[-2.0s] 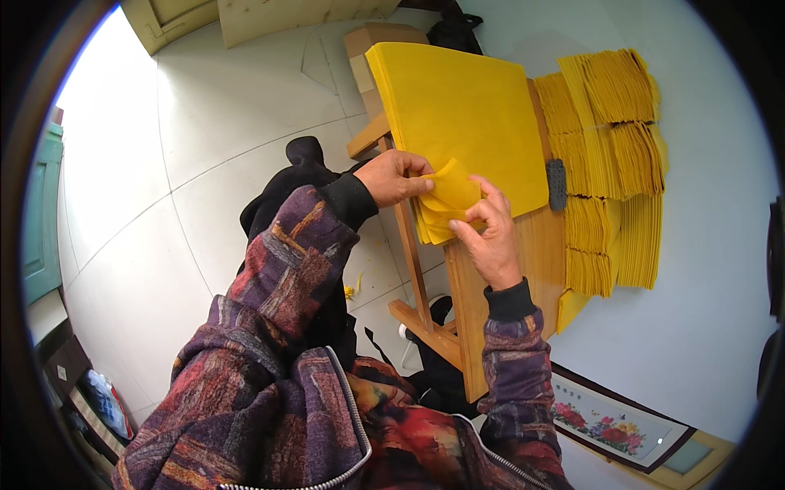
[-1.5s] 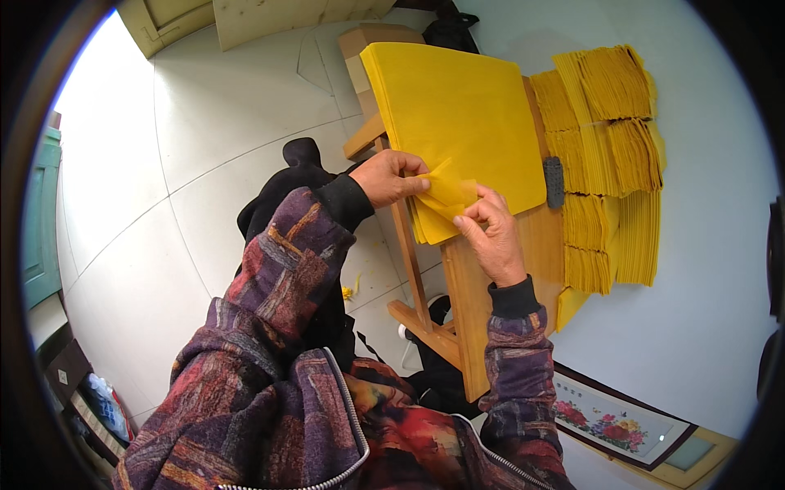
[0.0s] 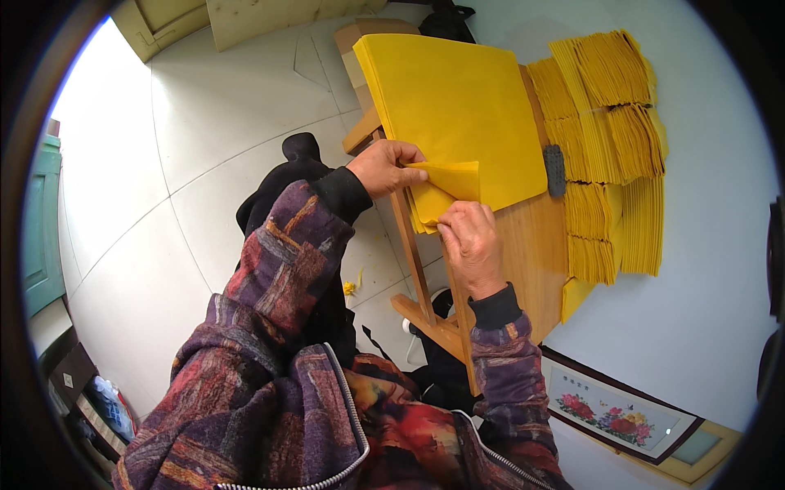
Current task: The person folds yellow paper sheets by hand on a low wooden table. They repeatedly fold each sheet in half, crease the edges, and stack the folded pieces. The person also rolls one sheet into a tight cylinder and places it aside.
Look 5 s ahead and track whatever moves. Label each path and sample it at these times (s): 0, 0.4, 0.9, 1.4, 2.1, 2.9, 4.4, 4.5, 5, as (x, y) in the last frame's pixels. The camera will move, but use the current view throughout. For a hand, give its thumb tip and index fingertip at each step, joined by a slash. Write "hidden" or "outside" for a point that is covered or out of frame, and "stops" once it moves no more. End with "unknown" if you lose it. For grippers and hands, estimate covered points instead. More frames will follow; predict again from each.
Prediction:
left hand: (424, 176)/(425, 175) (417, 179)/(414, 176) (413, 180)/(411, 182) (422, 177)/(422, 176) stops
right hand: (444, 229)/(446, 219) (470, 221)/(474, 217) (539, 195)/(554, 189) (484, 233)/(488, 228) (447, 226)/(452, 222) (471, 218)/(481, 209) (453, 231)/(459, 219) (444, 233)/(448, 222) (448, 223)/(457, 221)

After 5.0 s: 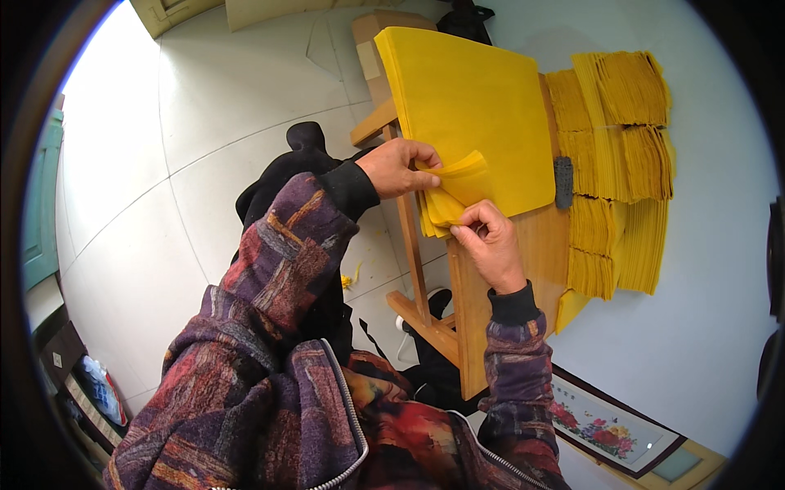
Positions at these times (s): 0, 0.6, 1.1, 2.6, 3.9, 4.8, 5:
left hand: (437, 184)/(435, 177) (440, 179)/(433, 179) (439, 179)/(434, 179) (439, 175)/(433, 179) (438, 185)/(433, 179) (433, 188)/(435, 178) (427, 199)/(437, 182)
right hand: (455, 228)/(465, 226) (461, 237)/(470, 227) (453, 229)/(462, 228) (465, 249)/(469, 238) (464, 229)/(480, 207) (457, 228)/(467, 227) (460, 228)/(469, 227)

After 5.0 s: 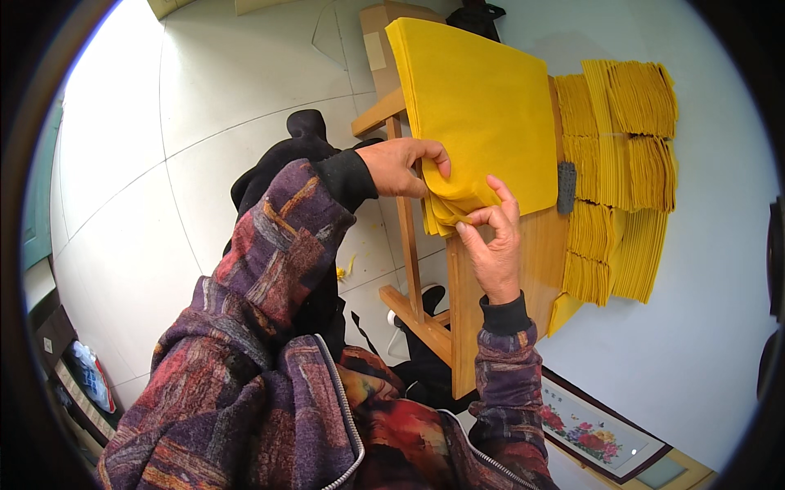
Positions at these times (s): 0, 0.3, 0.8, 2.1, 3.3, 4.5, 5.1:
left hand: (430, 195)/(440, 178) (441, 187)/(436, 176) (442, 182)/(436, 174) (447, 177)/(439, 173) (447, 177)/(440, 173) (446, 179)/(441, 175) (435, 194)/(439, 177)
right hand: (461, 226)/(470, 226) (461, 226)/(472, 216) (458, 229)/(462, 227) (456, 229)/(459, 225) (464, 225)/(475, 206) (460, 223)/(470, 223) (463, 217)/(476, 217)

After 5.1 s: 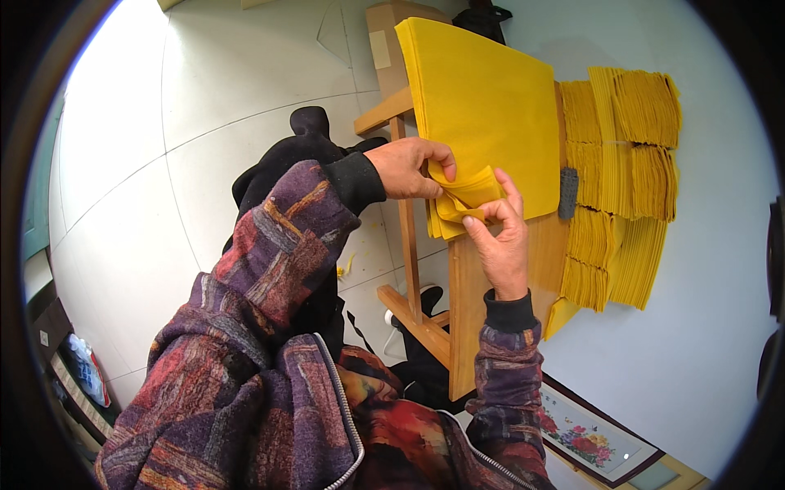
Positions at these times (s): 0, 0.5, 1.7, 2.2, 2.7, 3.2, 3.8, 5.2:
thin batch of yellow paper sheets: (485, 115) (485, 116) (516, 145) (505, 302) (506, 311) (507, 302) (502, 304) (493, 313)
left hand: (439, 196)/(443, 180) (438, 200)/(444, 181) (417, 161)/(407, 87) (400, 154)/(390, 86) (411, 299)/(447, 281) (425, 223)/(456, 196) (447, 171)/(463, 145) (427, 251)/(451, 257)
right hand: (466, 221)/(479, 221) (466, 220)/(479, 220) (495, 231)/(507, 228) (454, 351)/(466, 356) (455, 354)/(469, 357) (456, 354)/(469, 362) (450, 358)/(464, 364) (445, 373)/(451, 375)

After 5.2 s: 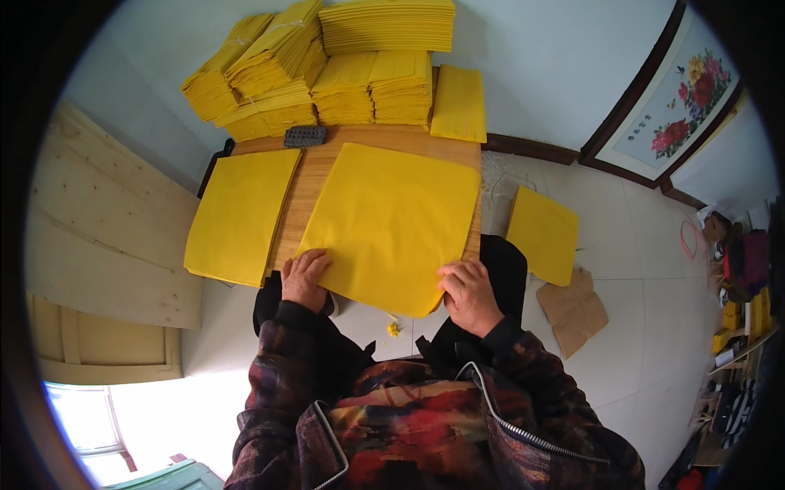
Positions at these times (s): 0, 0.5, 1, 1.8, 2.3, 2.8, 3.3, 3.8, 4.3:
left hand: (316, 280)/(327, 261) (294, 258)/(285, 232) (355, 307)/(351, 288) (331, 294)/(316, 277) (330, 289)/(326, 285) (324, 286)/(333, 288) (397, 335)/(405, 319) (345, 309)/(338, 276) (333, 290)/(341, 263)
right hand: (449, 291)/(446, 288) (470, 253)/(473, 237) (493, 227)/(494, 213) (479, 266)/(486, 248) (480, 264)/(488, 249) (489, 261)/(492, 239) (483, 193)/(475, 180) (479, 237)/(482, 223) (445, 295)/(444, 273)

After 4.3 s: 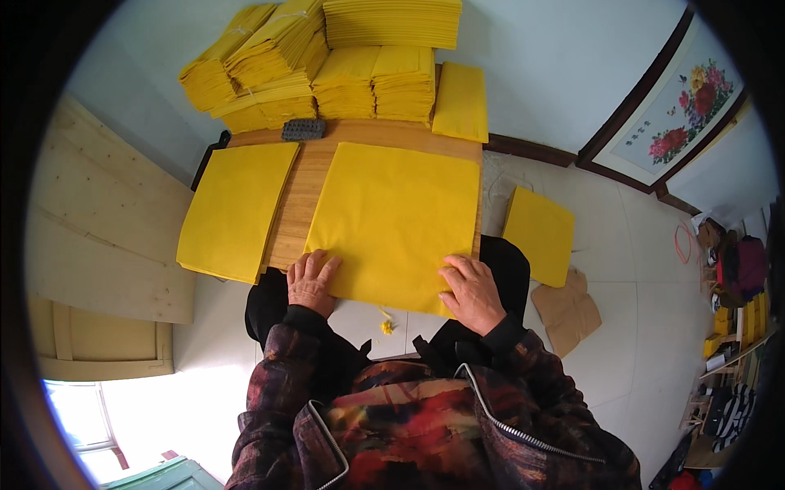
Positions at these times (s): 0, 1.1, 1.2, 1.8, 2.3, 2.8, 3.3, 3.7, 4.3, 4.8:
left hand: (329, 288)/(337, 260) (324, 293)/(316, 275) (334, 303)/(324, 287) (307, 262)/(294, 246) (308, 282)/(298, 270) (309, 276)/(301, 260) (340, 297)/(324, 263) (342, 289)/(351, 264) (333, 287)/(348, 264) (331, 288)/(347, 264)
right hand: (444, 295)/(443, 273) (489, 231)/(496, 211) (492, 225)/(498, 205) (479, 261)/(479, 240) (483, 264)/(485, 254) (474, 273)/(481, 268) (466, 280)/(473, 272) (438, 304)/(434, 283) (439, 295)/(435, 283) (486, 273)/(490, 257)

